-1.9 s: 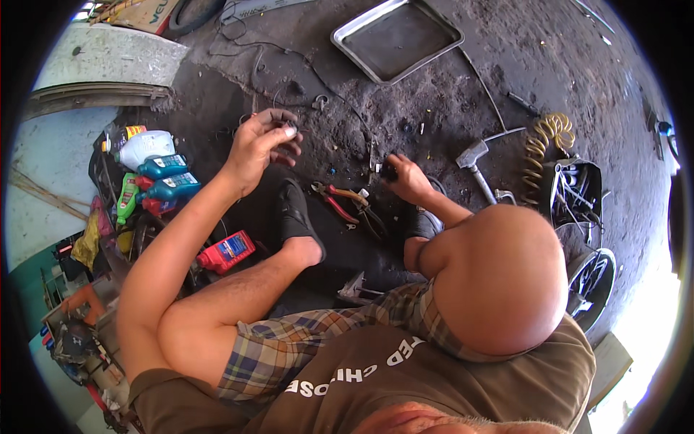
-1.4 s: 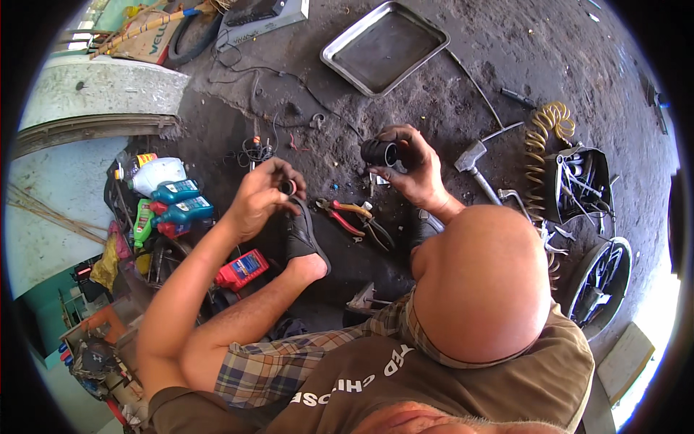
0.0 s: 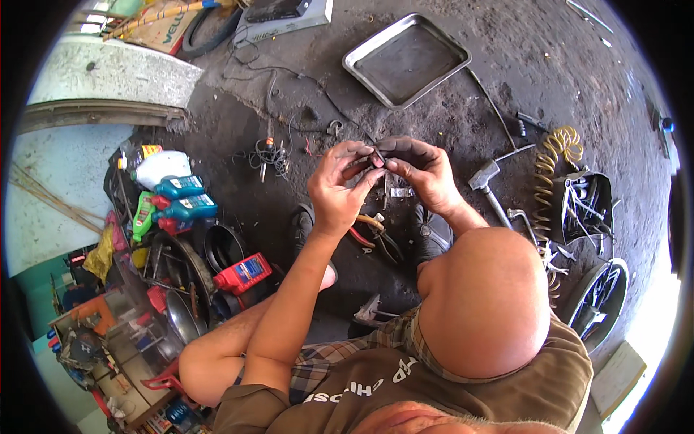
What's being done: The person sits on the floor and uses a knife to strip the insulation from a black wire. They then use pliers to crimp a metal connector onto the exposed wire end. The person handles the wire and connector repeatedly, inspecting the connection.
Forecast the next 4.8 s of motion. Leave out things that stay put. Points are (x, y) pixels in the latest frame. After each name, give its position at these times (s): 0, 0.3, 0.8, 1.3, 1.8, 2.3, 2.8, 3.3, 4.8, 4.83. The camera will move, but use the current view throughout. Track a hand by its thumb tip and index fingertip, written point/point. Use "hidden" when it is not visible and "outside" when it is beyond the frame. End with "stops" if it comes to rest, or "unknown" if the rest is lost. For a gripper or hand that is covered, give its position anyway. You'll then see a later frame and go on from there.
small round black connector: (374, 161) (387, 160) (402, 155) (408, 156) (404, 163) (406, 162) (407, 157) (405, 161) stops
left hand: (378, 173)/(360, 145) (379, 171)/(366, 142) (398, 167)/(389, 138) (398, 158)/(401, 148) (395, 168)/(395, 160) (394, 168)/(395, 164) (396, 164)/(396, 147) (397, 169)/(400, 154) stops
right hand: (391, 163)/(382, 148) (395, 175)/(394, 153) (411, 168)/(403, 143) (413, 169)/(407, 141) (408, 175)/(405, 152) (406, 179)/(408, 150) (412, 171)/(414, 146) (408, 170)/(407, 154) (412, 165)/(401, 155) (413, 163)/(401, 154)

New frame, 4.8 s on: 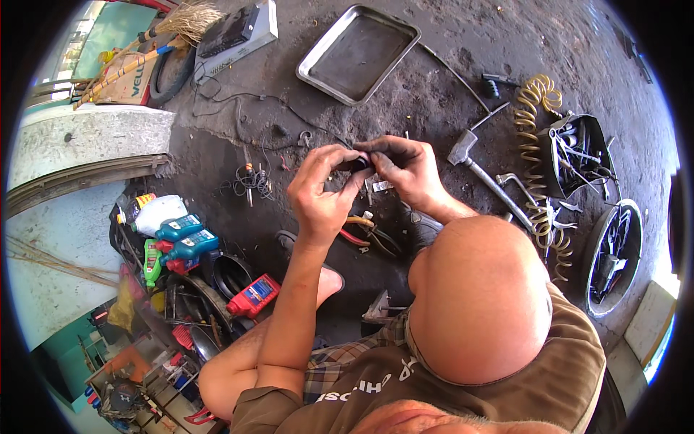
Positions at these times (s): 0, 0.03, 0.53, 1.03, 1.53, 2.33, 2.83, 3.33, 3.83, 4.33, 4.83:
metal hammer: (475, 168) (475, 168) (475, 168) (475, 168) (474, 165) (476, 142) (480, 130) (465, 142) (466, 141) (462, 172) (462, 160)
small round black connector: (362, 161) (361, 160) (327, 150) (329, 175) (382, 153) (434, 145) (401, 154) (383, 161) (411, 151) (418, 145) (367, 138)
small metal sleeve: hidden hidden hidden hidden hidden (428, 132) (428, 132) (428, 132) (428, 132) (420, 136) (370, 139)
left hand: (360, 172)/(353, 155) (360, 171)/(352, 153) (334, 158)/(325, 140) (336, 181)/(329, 166) (392, 157)/(386, 146) (438, 149)/(435, 127) (415, 154)/(403, 136) (394, 160)/(383, 148) (417, 156)/(410, 141) (427, 151)/(426, 138) (361, 152)/(358, 124)
right hand: (372, 158)/(359, 151) (372, 157)/(359, 150) (363, 175)/(361, 168) (411, 174)/(411, 153) (481, 180)/(487, 170) (476, 157)/(483, 144) (474, 150)/(482, 125) (463, 153)/(468, 138) (460, 155)/(468, 132) (453, 173)/(461, 153) (379, 147)/(372, 127)

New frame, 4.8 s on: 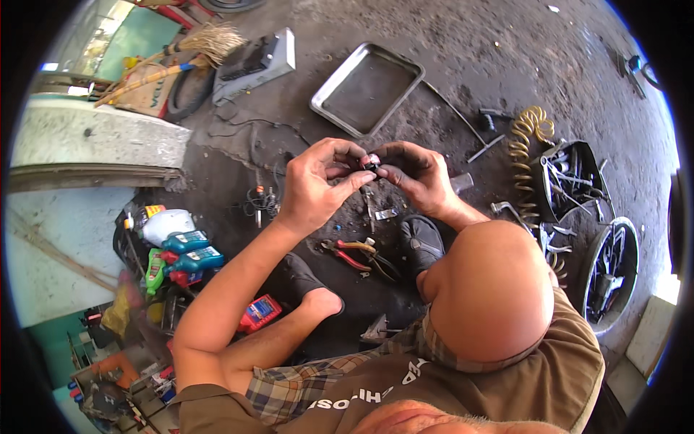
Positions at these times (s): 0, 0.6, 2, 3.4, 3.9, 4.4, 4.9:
small round black connector: (371, 164) (254, 223) (212, 213) (208, 223) (209, 222) (208, 223) (195, 240)
small metal sleeve: (374, 158) hidden hidden hidden hidden (177, 278) hidden
left hand: (365, 176)/(364, 151) (246, 242)/(234, 240) (204, 228)/(190, 213) (189, 222)/(183, 212) (193, 224)/(184, 217) (188, 228)/(180, 223) (182, 230)/(194, 233)
right hand: (381, 172)/(376, 155) (276, 226)/(257, 199) (222, 218)/(217, 200) (224, 216)/(215, 199) (227, 207)/(217, 197) (238, 208)/(219, 195) (232, 164)/(216, 194)

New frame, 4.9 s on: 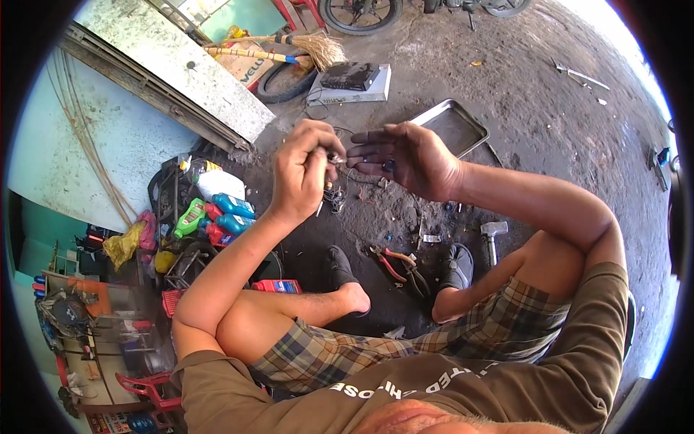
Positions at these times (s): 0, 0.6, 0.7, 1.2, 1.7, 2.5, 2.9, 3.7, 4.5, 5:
metal hammer: (492, 241) (492, 241) (492, 241) (492, 241) (492, 241) (492, 241) (492, 241) (492, 241) (491, 237) (491, 222)
small round black connector: (334, 159) (371, 164) (361, 160) (344, 151) (353, 169) (410, 247) (407, 244) (460, 237) (428, 220) (426, 210)
left hand: (327, 148)/(338, 153) (372, 175)/(373, 155) (364, 170)/(364, 151) (337, 155)/(348, 142) (354, 172)/(354, 159) (408, 251)/(409, 246) (408, 248)/(408, 244) (468, 239)/(467, 236) (443, 218)/(441, 216) (438, 207)/(436, 205)
right hand: (387, 124)/(356, 142) (385, 112)/(351, 142) (385, 114)/(354, 145) (357, 156)/(350, 153) (359, 166)/(356, 170) (426, 217)/(421, 201) (425, 217)/(422, 203) (441, 171)/(442, 168) (490, 215)/(488, 215) (489, 210)/(485, 208)

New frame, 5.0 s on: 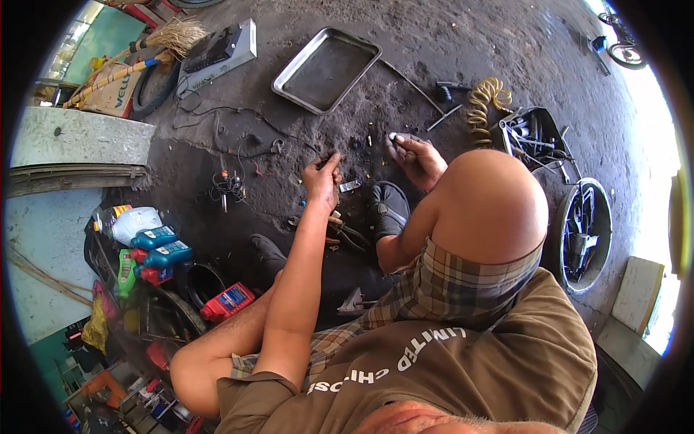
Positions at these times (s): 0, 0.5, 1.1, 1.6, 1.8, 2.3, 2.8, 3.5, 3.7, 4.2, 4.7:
metal hammer: (404, 153) (410, 161) (415, 167) stops
small round black connector: (326, 162) (323, 161) (322, 151) (252, 137) (205, 175) (215, 169) (204, 159) (203, 169) stops
left hand: (339, 154)/(336, 152) (335, 155)/(332, 152) (318, 136)/(327, 135) (235, 122)/(280, 104) (187, 157)/(228, 129) (198, 164)/(209, 133) (212, 181)/(201, 149) (187, 174)/(200, 167) (186, 172)/(195, 166) (191, 179)/(191, 170) (181, 179)/(194, 170)
right hand: (399, 138)/(394, 137) (398, 143)/(398, 135) (427, 151)/(427, 142) (348, 64)/(341, 58) (246, 121)/(245, 112) (229, 177)/(202, 157) (208, 162)/(212, 163) (214, 164)/(215, 172) (209, 168)/(208, 166) (208, 170)/(214, 174) (211, 162)/(209, 168)

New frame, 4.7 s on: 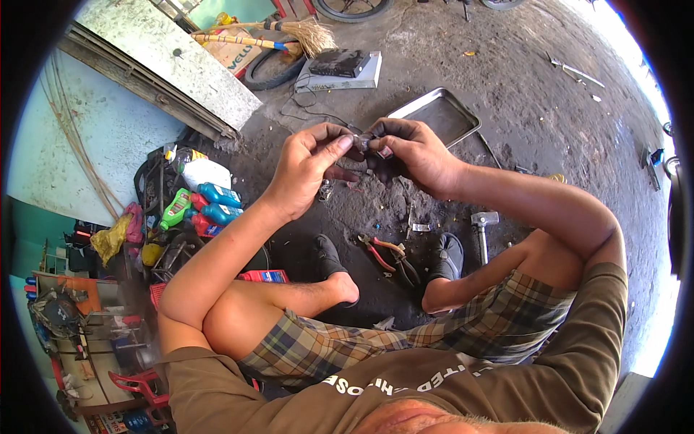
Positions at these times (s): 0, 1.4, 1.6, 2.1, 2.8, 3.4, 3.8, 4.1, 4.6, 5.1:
small round black connector: (362, 143) (377, 146) (380, 158) hidden hidden hidden hidden hidden hidden hidden
left hand: (348, 140)/(357, 141) (348, 155)/(357, 142) (347, 152)/(349, 132) (345, 155)/(355, 121) (349, 156)/(348, 146) (350, 155)/(350, 146) (350, 155)/(348, 151) (349, 153)/(341, 165) (351, 159)/(353, 148) (347, 187)/(340, 183)
right hand: (376, 143)/(367, 147) (386, 147)/(371, 140) (389, 151)/(371, 152) (365, 156)/(365, 157) (366, 155)/(364, 156) (369, 154)/(368, 154) (367, 159)/(367, 152) (366, 162)/(365, 152) (371, 153)/(369, 152) (417, 127)/(413, 133)

